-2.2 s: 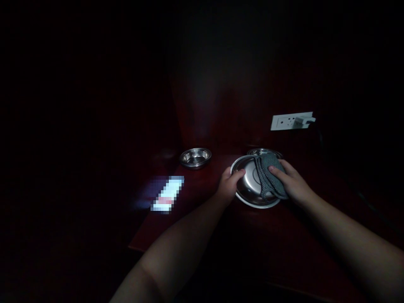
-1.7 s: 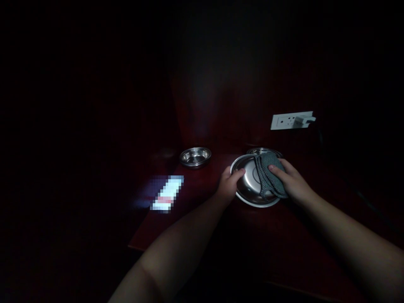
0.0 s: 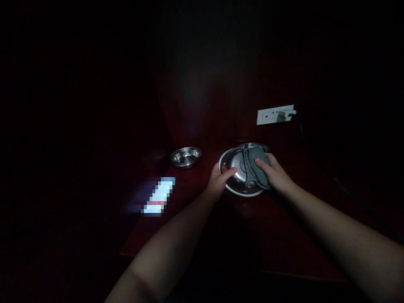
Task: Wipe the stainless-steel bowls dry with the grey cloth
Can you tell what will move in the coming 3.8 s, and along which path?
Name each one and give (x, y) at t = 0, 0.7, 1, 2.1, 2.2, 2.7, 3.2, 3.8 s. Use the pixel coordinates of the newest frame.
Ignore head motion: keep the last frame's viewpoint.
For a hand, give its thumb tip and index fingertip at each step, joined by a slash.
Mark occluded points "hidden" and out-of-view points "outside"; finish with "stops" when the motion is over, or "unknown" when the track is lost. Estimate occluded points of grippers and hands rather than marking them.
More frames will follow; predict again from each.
left hand: (237, 169)/(232, 161) (235, 169)/(232, 162) (235, 169)/(232, 164) (235, 168)/(232, 163) (235, 168)/(233, 163) (230, 166)/(228, 161) (243, 176)/(234, 160) (242, 173)/(234, 160)
right hand: (255, 159)/(256, 157) (254, 159)/(255, 157) (254, 159)/(255, 157) (254, 160)/(254, 157) (253, 160)/(254, 157) (253, 159)/(256, 156) (259, 155)/(262, 152) (261, 155)/(260, 154)

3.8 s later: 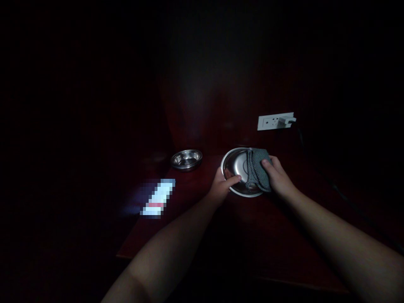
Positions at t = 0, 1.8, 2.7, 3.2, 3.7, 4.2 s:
left hand: (243, 177)/(235, 163) (243, 178)/(236, 165) (240, 176)/(233, 164) (240, 176)/(234, 164) (240, 175)/(235, 165) (234, 169)/(230, 163)
right hand: (262, 159)/(261, 159) (266, 159)/(262, 160) (258, 161)/(259, 159) (257, 163)/(257, 159) (256, 166)/(255, 159) (261, 160)/(263, 155)

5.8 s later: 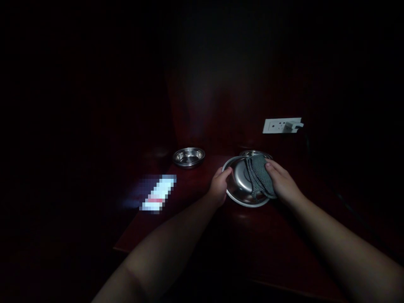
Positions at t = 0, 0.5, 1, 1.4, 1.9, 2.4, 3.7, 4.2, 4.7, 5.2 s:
left hand: (232, 169)/(231, 168) (235, 171)/(235, 168) (237, 172)/(235, 168) (239, 172)/(235, 169) (231, 167)/(235, 166) (244, 177)/(239, 170) (236, 175)/(236, 170) (241, 179)/(235, 171) (240, 178)/(235, 169) (242, 177)/(240, 169)
right hand: (265, 164)/(260, 161) (257, 168)/(255, 162) (256, 169)/(259, 167) (255, 172)/(258, 168) (258, 167)/(264, 164) (266, 164)/(267, 165) (259, 164)/(268, 166) (259, 165)/(265, 166) stops

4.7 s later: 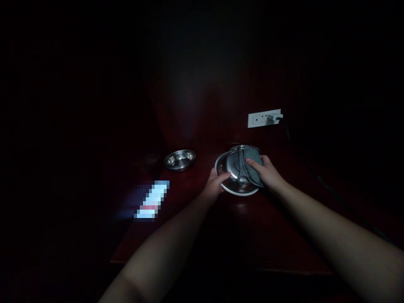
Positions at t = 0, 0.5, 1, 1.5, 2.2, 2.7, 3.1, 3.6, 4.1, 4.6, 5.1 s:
left hand: (230, 174)/(225, 166) (232, 173)/(230, 165) (232, 173)/(231, 165) (231, 172)/(230, 166) (228, 171)/(226, 166) (237, 180)/(228, 166) (230, 174)/(224, 165) (228, 172)/(225, 166) (230, 174)/(226, 167) stops

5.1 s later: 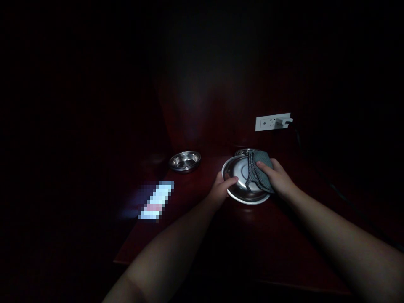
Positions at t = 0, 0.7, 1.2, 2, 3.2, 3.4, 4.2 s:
large stainless-steel bowl: (247, 179) (247, 179) (247, 179) (246, 179) (246, 178) (246, 178) (251, 171)
grey cloth: (261, 171) (261, 171) (261, 172) (260, 171) (261, 171) (261, 170) (267, 165)
right hand: (256, 162)/(259, 162) (256, 162)/(259, 163) (257, 162)/(259, 163) (258, 162)/(259, 163) (258, 161)/(260, 162) (257, 162)/(260, 162) (264, 157)/(268, 158)

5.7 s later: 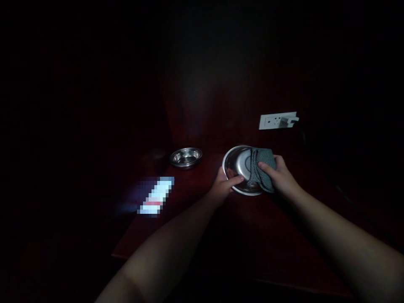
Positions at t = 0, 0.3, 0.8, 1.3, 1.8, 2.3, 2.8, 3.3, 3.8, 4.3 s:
left hand: (246, 178)/(237, 163) (245, 178)/(236, 164) (246, 178)/(237, 163) (246, 178)/(237, 163) (246, 177)/(238, 163) (241, 173)/(232, 163) (240, 173)/(234, 165) (238, 172)/(232, 163) stops

